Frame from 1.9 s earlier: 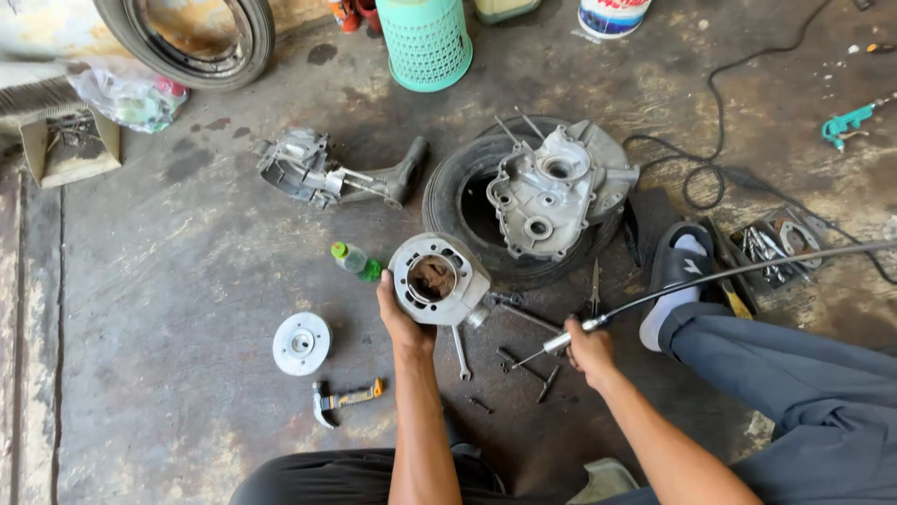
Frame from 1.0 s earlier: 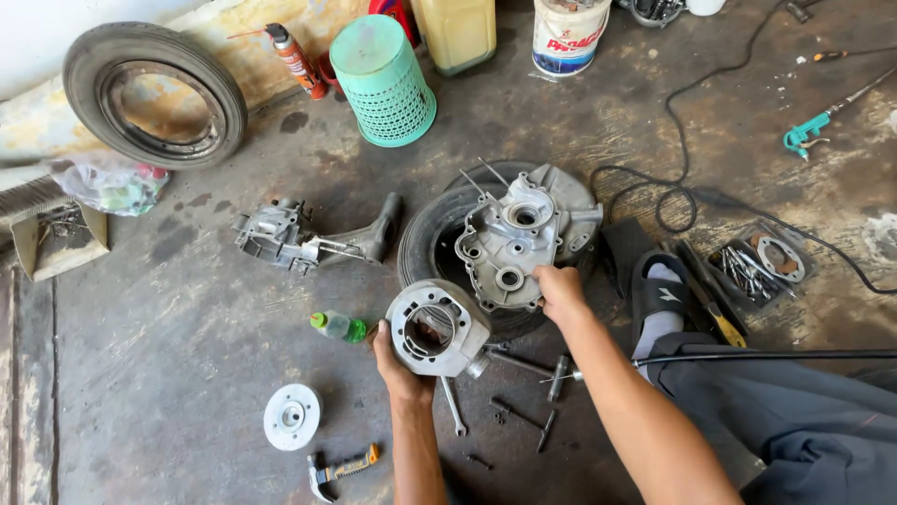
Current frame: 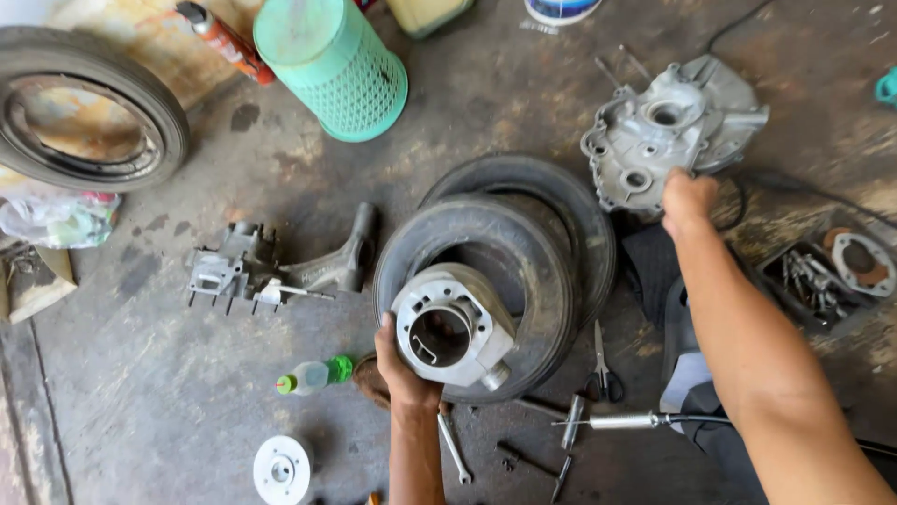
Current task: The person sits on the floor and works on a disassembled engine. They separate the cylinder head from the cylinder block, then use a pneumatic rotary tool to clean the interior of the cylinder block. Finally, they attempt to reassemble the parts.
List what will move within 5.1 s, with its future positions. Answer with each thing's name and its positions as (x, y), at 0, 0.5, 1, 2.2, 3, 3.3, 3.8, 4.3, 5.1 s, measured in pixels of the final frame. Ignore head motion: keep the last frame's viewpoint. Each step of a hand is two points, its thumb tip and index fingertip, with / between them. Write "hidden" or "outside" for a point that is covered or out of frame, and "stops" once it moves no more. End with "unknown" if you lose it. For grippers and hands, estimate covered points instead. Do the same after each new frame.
finned metal cylinder block: (451, 327) (427, 319) (367, 361) (364, 365) (460, 358) (462, 366) (459, 385) (453, 384) (456, 361)
rotary tool with flexible shaft: (622, 421) (622, 421) (622, 421) (622, 421) (622, 421) (622, 421) (619, 383) (621, 378) (614, 434)
round crankcase half with two studs: (670, 135) (652, 142) stops
worn black scooter tire: (476, 295) (476, 295) (481, 256) (500, 241) (459, 286) stops
left hand: (379, 317)/(415, 297) (347, 319)/(386, 299) (277, 373)/(324, 347) (276, 380)/(315, 350) (412, 345)/(422, 323) (413, 345)/(425, 325) (417, 361)/(419, 328) (387, 364)/(412, 332) (463, 393)/(420, 317)
right hand: (676, 172)/(682, 178) (653, 182)/(678, 174) (477, 363)/(482, 314) (438, 271)/(474, 293) (504, 341)/(491, 305) (553, 332)/(533, 346) (610, 367)/(614, 387) (600, 379)/(597, 364) (591, 436)/(599, 396)

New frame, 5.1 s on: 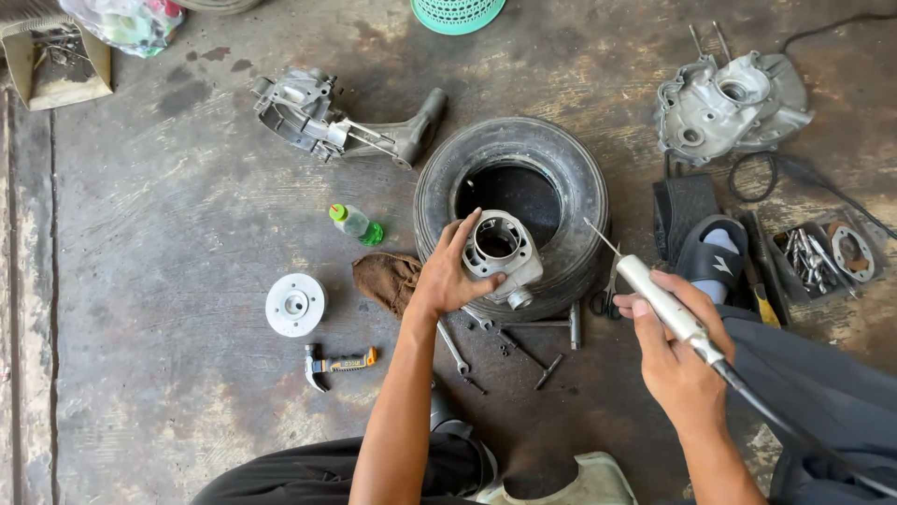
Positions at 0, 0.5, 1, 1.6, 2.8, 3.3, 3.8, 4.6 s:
finned metal cylinder block: (502, 255) (504, 251) (492, 251) (482, 240) stops
rotary tool with flexible shaft: (663, 303) (649, 310) (641, 336) (604, 331) (593, 332) stops
left hand: (501, 283)/(478, 211) (522, 267)/(488, 213) (511, 300)/(499, 242) (505, 271)/(469, 212) (503, 274)/(464, 215) (503, 269)/(463, 213) (502, 285)/(477, 213) (513, 279)/(473, 215)
right hand: (636, 309)/(654, 276) (625, 318)/(645, 287) (620, 335)/(629, 298) (580, 330)/(592, 294) (570, 337)/(578, 296) (569, 334)/(579, 293) (571, 332)/(582, 294) (578, 323)/(578, 290)

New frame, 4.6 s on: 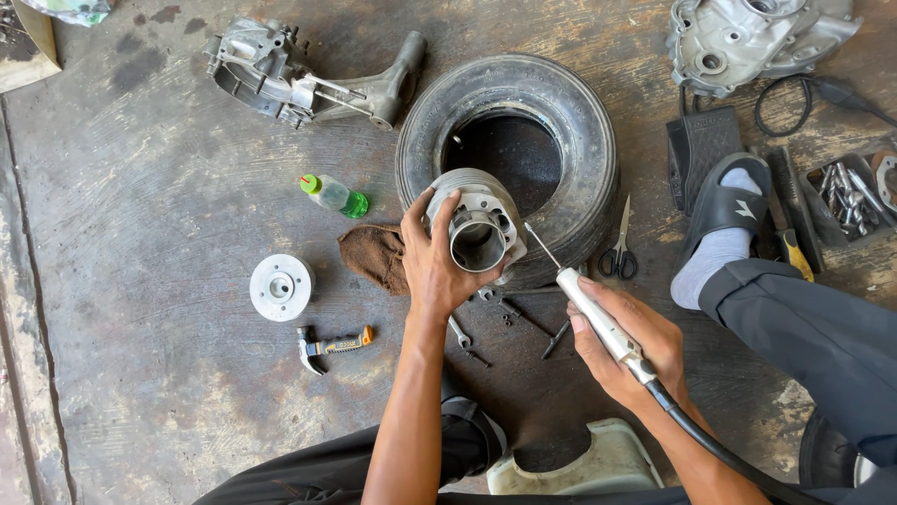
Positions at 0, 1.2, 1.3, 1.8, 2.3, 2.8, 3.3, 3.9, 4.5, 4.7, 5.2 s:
finned metal cylinder block: (475, 223) (470, 232) (473, 232) (477, 233) (480, 226) (462, 245) (462, 245) (462, 245) (464, 255) (460, 256) (457, 261)
rotary tool with flexible shaft: (600, 320) (608, 305) (611, 298) (562, 219) (547, 215) (537, 217) (536, 215) (541, 218) (536, 237) (532, 243) (567, 263)
flat silver ring gasket: hidden hidden hidden (476, 239) (469, 220) (405, 196) (407, 174) (423, 171) stops
left hand: (508, 259)/(456, 192) (504, 264)/(437, 207) (506, 265)/(438, 207) (510, 267)/(444, 209) (497, 256)/(435, 186) (414, 210)/(402, 195) (438, 178)/(380, 170) (458, 194)/(393, 154) (453, 241)/(416, 244) (456, 252)/(416, 253) (451, 260)/(410, 246)
right hand: (580, 315)/(580, 279) (589, 298)/(598, 264) (591, 292)/(601, 257) (550, 219)/(559, 191) (533, 216)/(544, 190) (521, 213)/(533, 193) (524, 211)/(535, 189) (528, 214)/(542, 191) (523, 230)/(534, 205) (517, 234)/(523, 209) (542, 260)/(542, 227)

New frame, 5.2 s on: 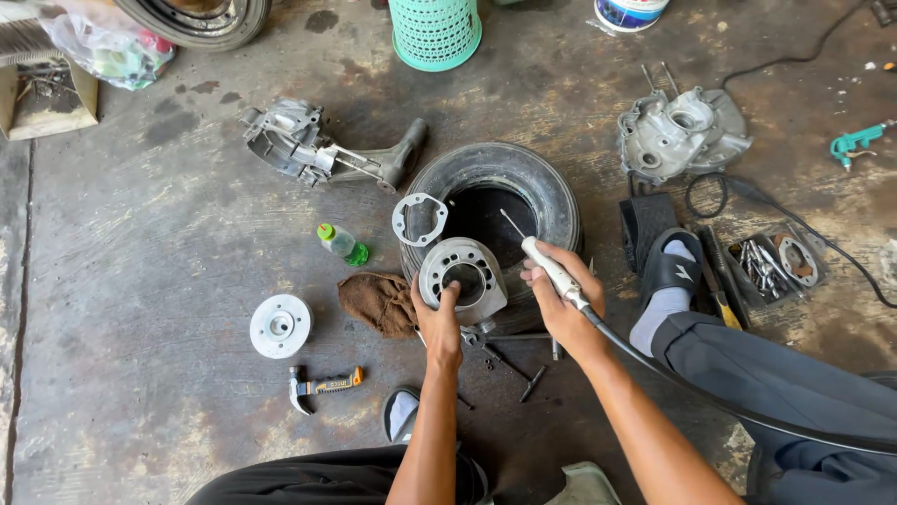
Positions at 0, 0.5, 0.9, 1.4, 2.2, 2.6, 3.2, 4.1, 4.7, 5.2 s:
finned metal cylinder block: (461, 281) (479, 278) (476, 269) stops
rotary tool with flexible shaft: (554, 271) (599, 359) (588, 362) (576, 366) (575, 358) (566, 354) (557, 351) stops
left hand: (455, 282)/(416, 274) (478, 300)/(438, 264) (476, 294)/(431, 263) (470, 300)/(426, 268) (481, 307)/(425, 277) stops
right hand: (535, 269)/(536, 242) (574, 352)/(581, 321) (566, 363)/(572, 326) (555, 371)/(561, 334) (556, 363)/(559, 327) (548, 360)/(550, 323) (540, 359)/(541, 318) stops

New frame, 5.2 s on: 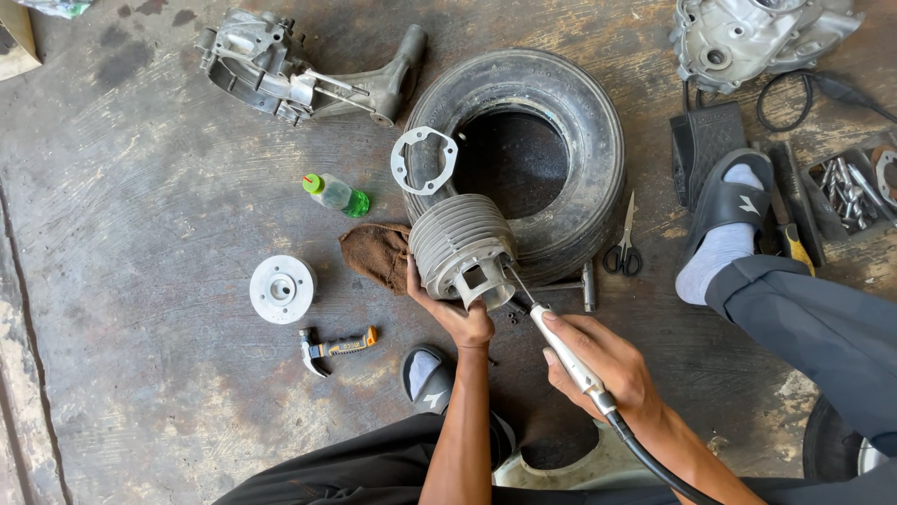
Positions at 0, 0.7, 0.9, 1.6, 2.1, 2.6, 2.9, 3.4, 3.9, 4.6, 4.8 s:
rotary tool with flexible shaft: (568, 355) (570, 354) (570, 353) (571, 350) (569, 351) (569, 353) (571, 350) (598, 367) (596, 359) (587, 346) (584, 343)
left hand: (477, 293)/(411, 259) (476, 300)/(411, 260) (478, 300)/(411, 260) (481, 303)/(412, 261) (479, 303)/(412, 261) (479, 303)/(412, 261) (478, 299)/(411, 262) (477, 301)/(411, 262) (498, 300)/(424, 263) (489, 295)/(420, 265) (488, 294)/(421, 265)
right hand: (548, 361)/(548, 316) (549, 360)/(549, 315) (550, 361)/(552, 312) (549, 357)/(549, 309) (547, 357)/(546, 311) (549, 359)/(549, 311) (551, 356)/(552, 310) (575, 368)/(579, 324) (573, 362)/(573, 315) (565, 351)/(564, 305) (563, 350)/(562, 304)

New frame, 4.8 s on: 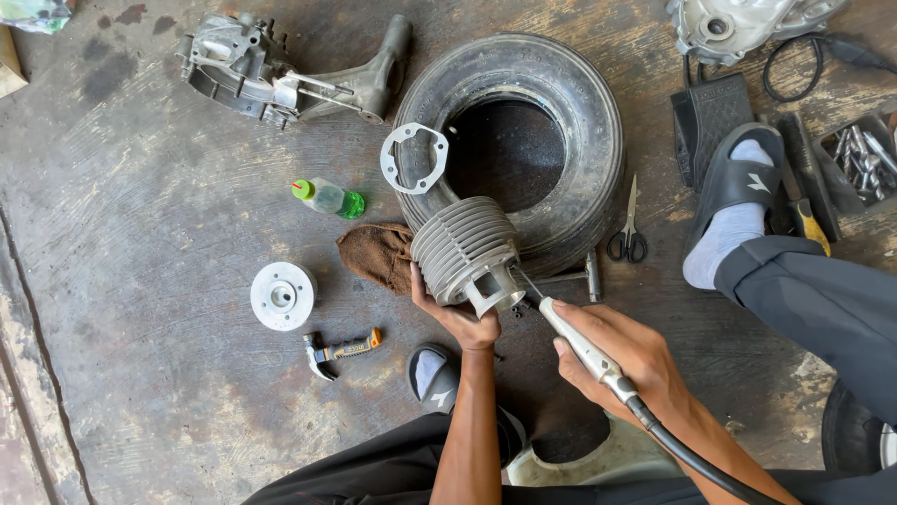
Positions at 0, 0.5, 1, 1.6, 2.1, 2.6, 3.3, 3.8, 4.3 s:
finned metal cylinder block: (467, 252) (468, 253) (468, 254) (468, 254) (467, 252) (461, 250) (470, 233) stops
rotary tool with flexible shaft: (582, 344) (580, 338) (578, 338) (581, 341) (581, 340) (583, 350) (618, 337) (611, 334) (621, 313)
left hand: (484, 294)/(415, 267) (483, 292)/(416, 268) (483, 293)/(416, 268) (481, 292)/(415, 267) (484, 295)/(416, 267) (481, 293)/(408, 265) (460, 249)/(419, 219) (460, 245)/(419, 218) (465, 237)/(418, 216)
right hand: (561, 352)/(557, 304) (559, 348)/(552, 300) (558, 348)/(550, 301) (561, 351)/(554, 303) (561, 349)/(554, 303) (564, 359)/(561, 310) (588, 337)/(594, 292) (580, 337)/(585, 291) (595, 307)/(601, 266)

